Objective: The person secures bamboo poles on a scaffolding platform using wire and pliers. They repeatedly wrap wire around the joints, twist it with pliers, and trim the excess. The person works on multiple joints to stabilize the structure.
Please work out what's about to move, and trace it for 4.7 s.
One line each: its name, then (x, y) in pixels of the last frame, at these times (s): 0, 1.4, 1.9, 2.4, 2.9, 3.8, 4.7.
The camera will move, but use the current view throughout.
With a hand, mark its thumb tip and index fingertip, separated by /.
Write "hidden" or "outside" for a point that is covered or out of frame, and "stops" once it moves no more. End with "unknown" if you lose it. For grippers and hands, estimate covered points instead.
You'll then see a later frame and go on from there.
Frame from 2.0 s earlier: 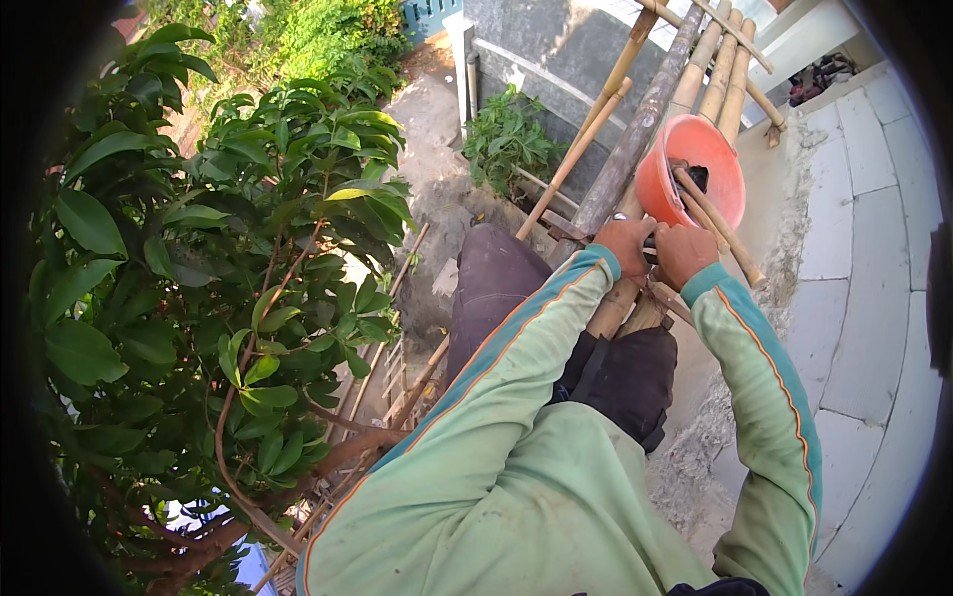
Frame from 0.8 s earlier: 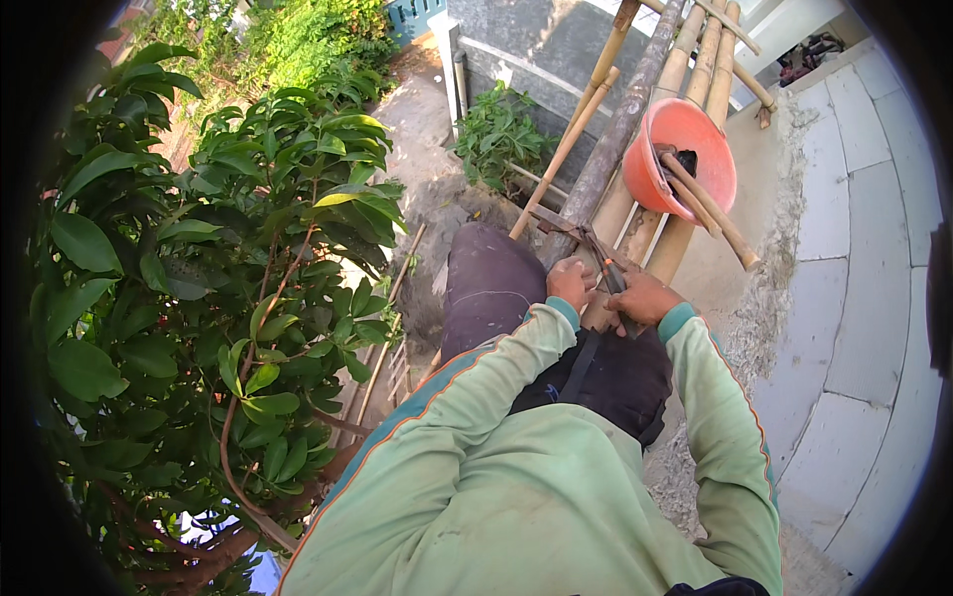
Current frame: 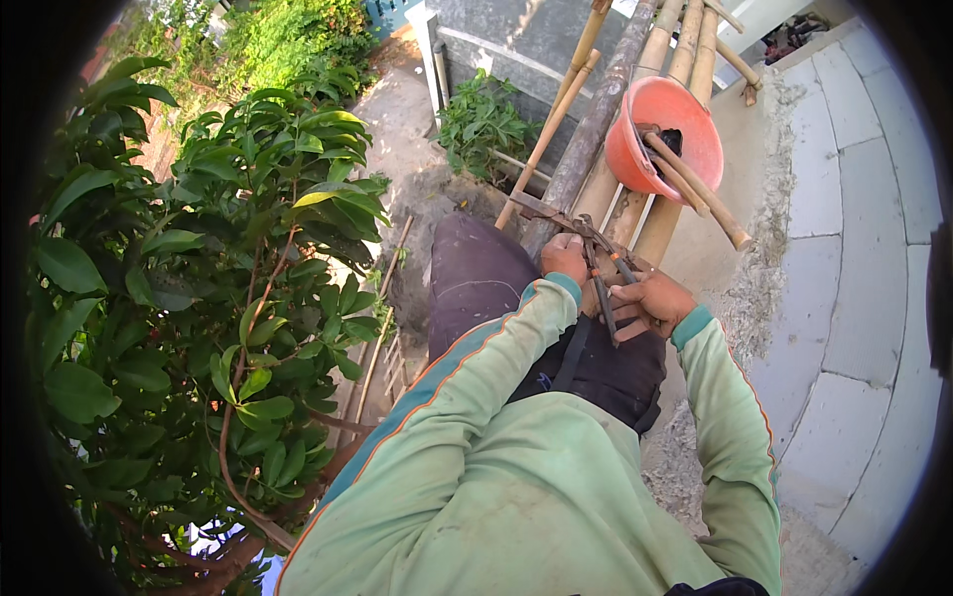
metal pliers: (605, 274) (561, 262) (561, 271) stops
thin tie wire: hidden (441, 239) (485, 206) (502, 263) (480, 219) (534, 263) (528, 268)
left hand: (580, 238)/(586, 241) (433, 219)/(444, 218) (482, 206)/(493, 205) (479, 232)/(490, 229) (471, 207)/(485, 206) (526, 227)/(535, 221) (528, 237)/(537, 229)
right hand: (614, 287)/(606, 282) (578, 300)/(596, 273) (582, 287)/(606, 253) (533, 297)/(535, 285) (608, 287)/(617, 272) (558, 299)/(555, 292) (659, 287)/(650, 298)

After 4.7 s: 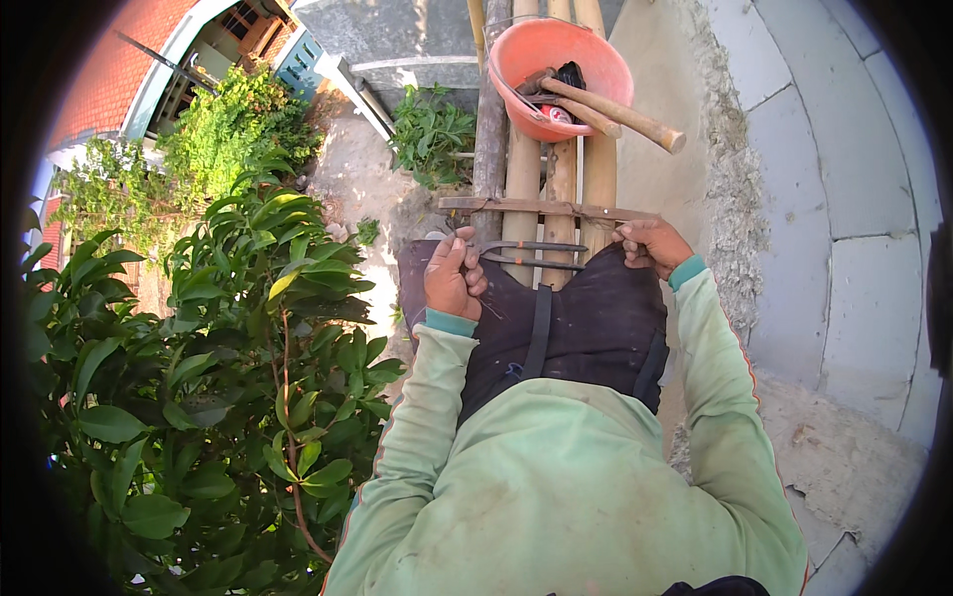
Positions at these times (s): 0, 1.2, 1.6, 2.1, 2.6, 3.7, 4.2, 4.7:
thin tie wire: (474, 268) (502, 267) (522, 249) (492, 319) (363, 353) hidden hidden hidden
coil of dark wire: hidden hidden hidden hidden (439, 523) (439, 523) (467, 520) (445, 502)
left hand: (459, 241)/(468, 228) (500, 239)/(515, 242) (513, 251)/(524, 271) (490, 324)/(500, 339) (342, 338)/(351, 329) (416, 502)/(414, 506) (458, 498)/(448, 509) (477, 514)/(471, 507)
right hand: (623, 226)/(620, 240) (545, 243)/(532, 232) (532, 234)/(527, 245) (502, 317)/(502, 304) (540, 258)/(537, 247) (537, 222)/(521, 187) (536, 221)/(520, 186) (409, 418)/(370, 416)

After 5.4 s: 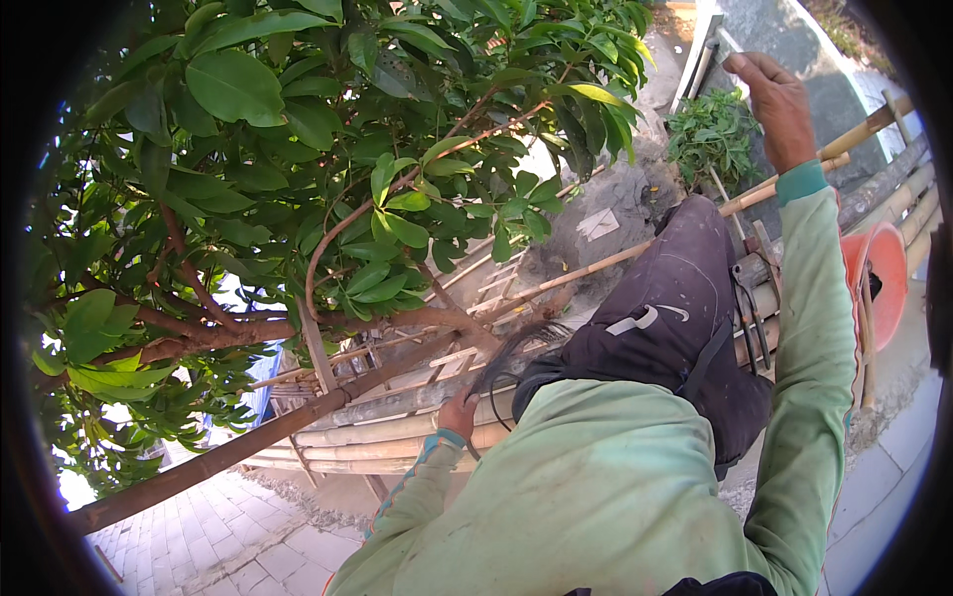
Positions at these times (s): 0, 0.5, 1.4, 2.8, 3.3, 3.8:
thin tie wire: hidden hidden hidden (695, 267) (683, 332) (663, 397)
coil of dark wire: (491, 372) (460, 385) (473, 409) (544, 370) stops
left hand: (478, 398)/(473, 386) (471, 395)/(454, 394) (488, 298)/(498, 297) (681, 243)/(692, 226) (763, 244)/(769, 213) (767, 309)/(768, 311)

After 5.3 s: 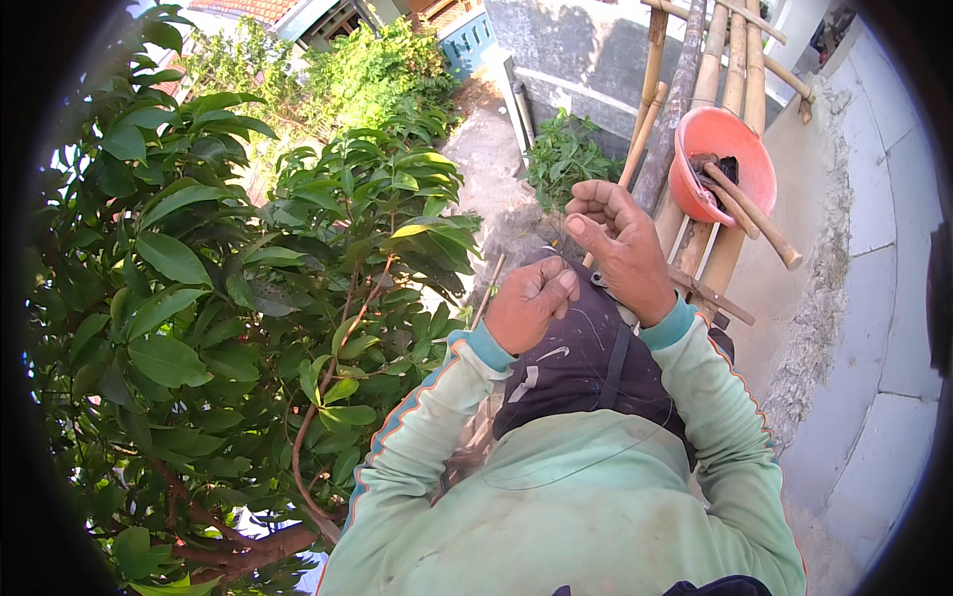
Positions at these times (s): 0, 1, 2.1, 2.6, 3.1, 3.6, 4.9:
thin tie wire: (573, 276) (409, 218) (589, 218) (479, 173) (358, 230) (478, 306) (606, 259)
left hand: (568, 274)/(568, 297) (400, 197)/(412, 208) (586, 242)/(577, 256) (495, 189)/(504, 214) (354, 226)/(366, 222) (333, 227)/(347, 224) (586, 301)/(581, 308)
right hand: (579, 217)/(577, 206) (684, 317)/(664, 332) (614, 210)/(600, 198) (606, 276)/(597, 239) (610, 368)/(625, 364) (607, 358)/(599, 345) (629, 230)/(616, 231)

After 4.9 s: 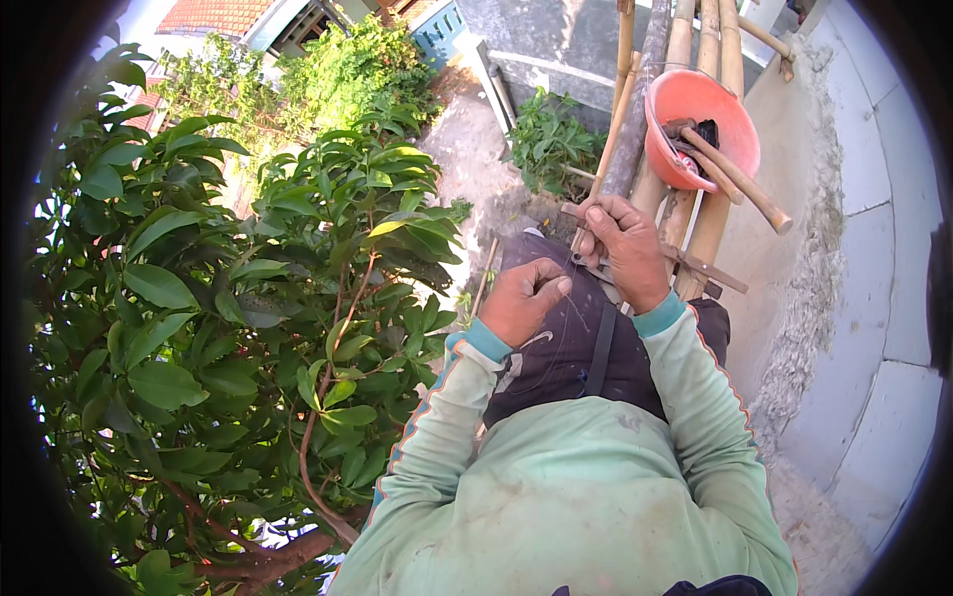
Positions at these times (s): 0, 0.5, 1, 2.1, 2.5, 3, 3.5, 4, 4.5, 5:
thin tie wire: (578, 238) (592, 249) (592, 219) (629, 220) (646, 210) (568, 230) (551, 232) (561, 229) (542, 232) (547, 223)
left hand: (562, 284)/(558, 292) (506, 285)/(512, 286) (508, 265)/(505, 246) (538, 301)/(544, 306) (534, 306)/(541, 293) (526, 274)/(542, 250) (562, 236)/(575, 241) (564, 241)/(578, 237) (551, 253)/(565, 255) (535, 218)/(544, 224)
right hand: (598, 205)/(584, 208) (673, 189)/(661, 187) (691, 176)/(675, 172) (715, 160)/(697, 158) (704, 158)/(687, 158) (618, 215)/(609, 222) (568, 211)/(565, 210) (576, 220)/(564, 219) (553, 233)/(551, 226) (556, 221)/(556, 218)

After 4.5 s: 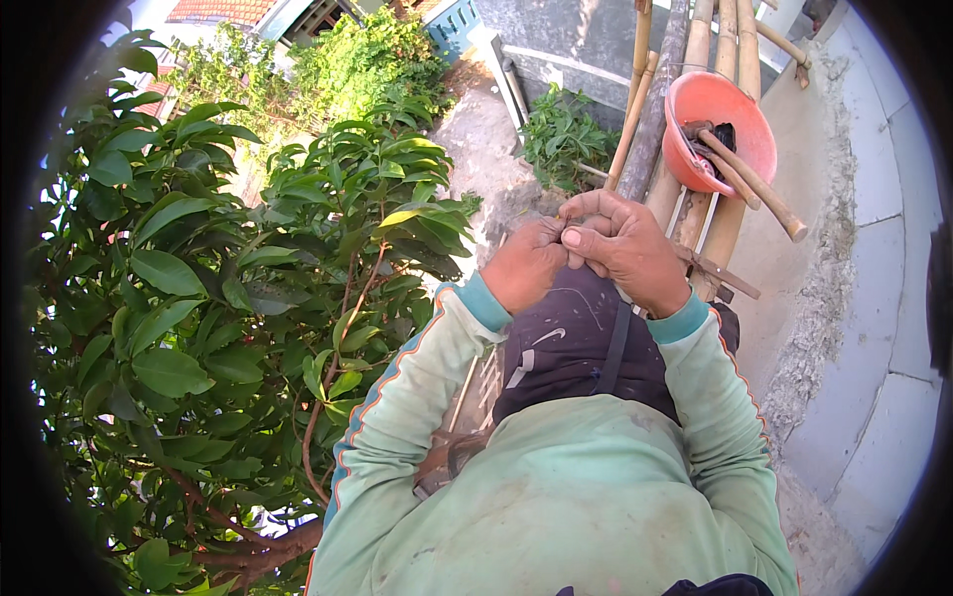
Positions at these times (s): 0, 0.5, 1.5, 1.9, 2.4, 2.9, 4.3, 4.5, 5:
thin tie wire: (563, 228) (568, 220) (588, 265) (580, 270) (555, 300) (568, 286) (564, 244) (591, 231) (598, 233)
left hand: (570, 250)/(584, 252) (556, 214)/(564, 220) (576, 273)/(584, 259) (546, 285)/(574, 271) (540, 315)/(548, 304) (548, 283)/(549, 286) (551, 231)/(565, 245) (582, 235)/(595, 250) (597, 253)/(613, 233)
right hand: (574, 230)/(572, 222) (577, 218)/(577, 214) (588, 282)/(604, 268) (590, 264)/(585, 273) (570, 291)/(555, 302) (578, 297)/(577, 283) (579, 264)/(569, 192) (598, 263)/(574, 192) (611, 248)/(610, 215)

